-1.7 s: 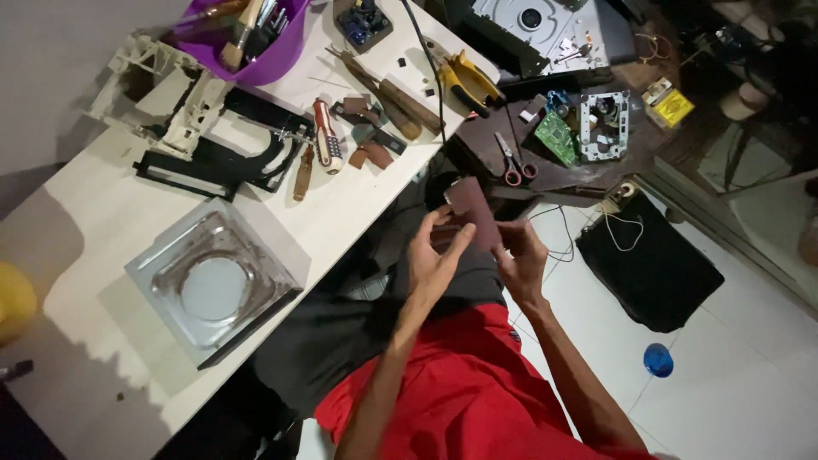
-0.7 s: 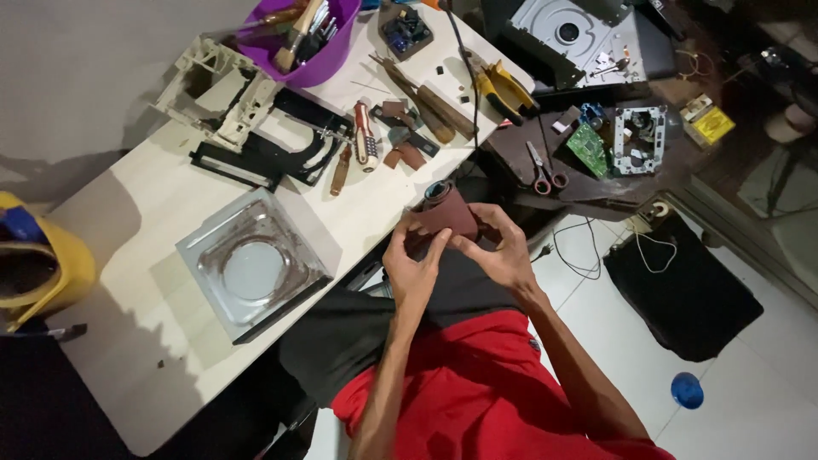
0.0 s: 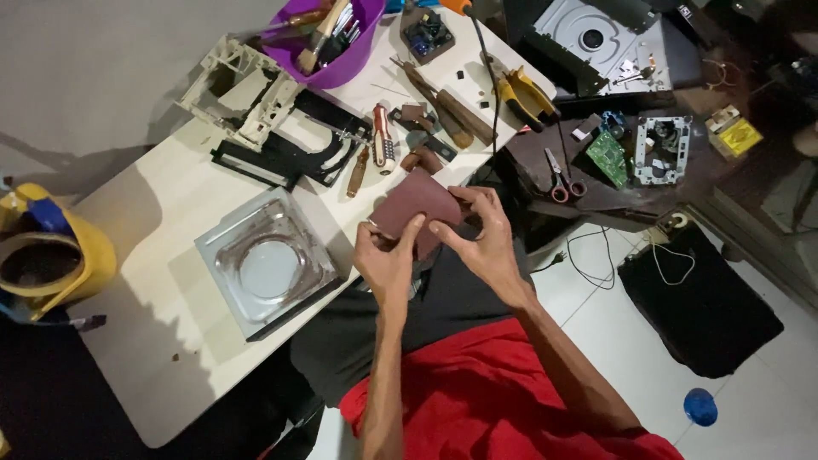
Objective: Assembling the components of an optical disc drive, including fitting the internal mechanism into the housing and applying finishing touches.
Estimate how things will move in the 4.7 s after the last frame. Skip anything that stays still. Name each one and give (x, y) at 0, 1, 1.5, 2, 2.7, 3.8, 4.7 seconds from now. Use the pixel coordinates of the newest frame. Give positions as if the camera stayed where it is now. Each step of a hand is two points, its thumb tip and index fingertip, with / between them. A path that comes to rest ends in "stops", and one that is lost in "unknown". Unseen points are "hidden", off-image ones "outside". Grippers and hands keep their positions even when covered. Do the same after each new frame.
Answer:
reddish-brown sandpaper roll: (417, 210) (430, 186) (427, 185) stops
red-handled scissors: (560, 179) (560, 181) (515, 218) (462, 247) (451, 240) stops
left hand: (422, 217)/(393, 240) (430, 186)/(415, 192) (427, 186)/(410, 190) stops
right hand: (431, 224)/(452, 189) (563, 197)/(572, 193) (520, 241)/(510, 220) (468, 272)/(458, 258) (453, 260)/(449, 250) (442, 256)/(456, 262) (447, 252)/(460, 265)

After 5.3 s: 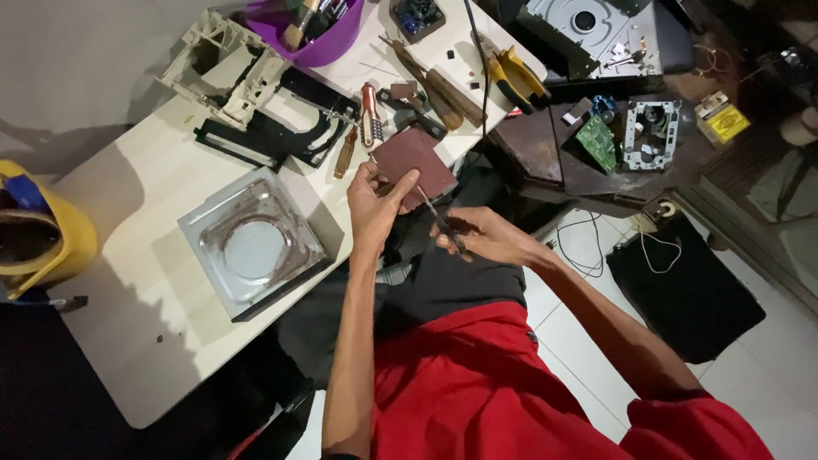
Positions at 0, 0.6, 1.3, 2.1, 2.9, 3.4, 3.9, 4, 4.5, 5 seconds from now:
left hand: (415, 171)/(395, 178) (417, 170)/(397, 177) (413, 169)/(395, 177) (402, 171)/(390, 180) (411, 170)/(406, 174) (411, 180)/(402, 180) (402, 182)/(394, 188) (404, 182)/(397, 188) (404, 180)/(397, 194) (411, 182)/(396, 180)
right hand: (436, 237)/(445, 244) (436, 236)/(452, 250) (435, 232)/(452, 248) (444, 231)/(451, 237) (444, 249)/(445, 246) (442, 244)/(439, 233) (442, 247)/(434, 226) (439, 244)/(430, 225) (439, 239)/(426, 231) (434, 236)/(433, 239)

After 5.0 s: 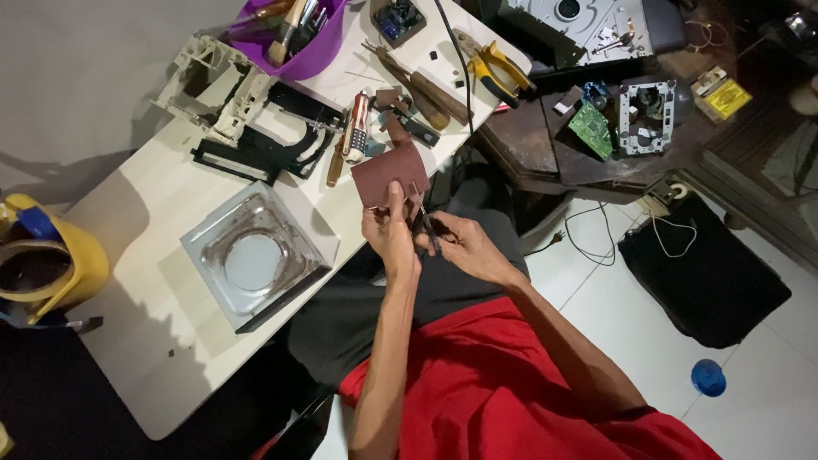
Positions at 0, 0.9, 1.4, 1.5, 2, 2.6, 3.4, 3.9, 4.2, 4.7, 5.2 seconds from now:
reddish-brown sandpaper roll: (389, 175) (389, 174) (390, 175) (389, 176) (390, 175) (389, 175) (378, 168) (377, 176) (375, 173) (375, 175) (373, 149)
red-handled scissors: (424, 217) (425, 215) (425, 212) (424, 213) (425, 212) (425, 213) (469, 214) (541, 139) (529, 153) (527, 145) (527, 145)
left hand: (400, 184)/(387, 183) (403, 187)/(383, 180) (398, 193)/(380, 179) (401, 190)/(382, 181) (396, 189)/(378, 180) (401, 189)/(379, 181) (384, 174)/(378, 181) (382, 180)/(378, 189) (381, 181)/(377, 186) (409, 181)/(388, 181) (413, 191)/(394, 182)
right hand: (425, 237)/(424, 241) (424, 234)/(427, 243) (421, 231)/(429, 241) (424, 228)/(430, 242) (417, 229)/(431, 245) (417, 227)/(432, 245) (476, 229)/(469, 208) (548, 155)/(555, 133) (524, 149)/(531, 146) (410, 180)/(382, 147) (401, 167)/(388, 126)

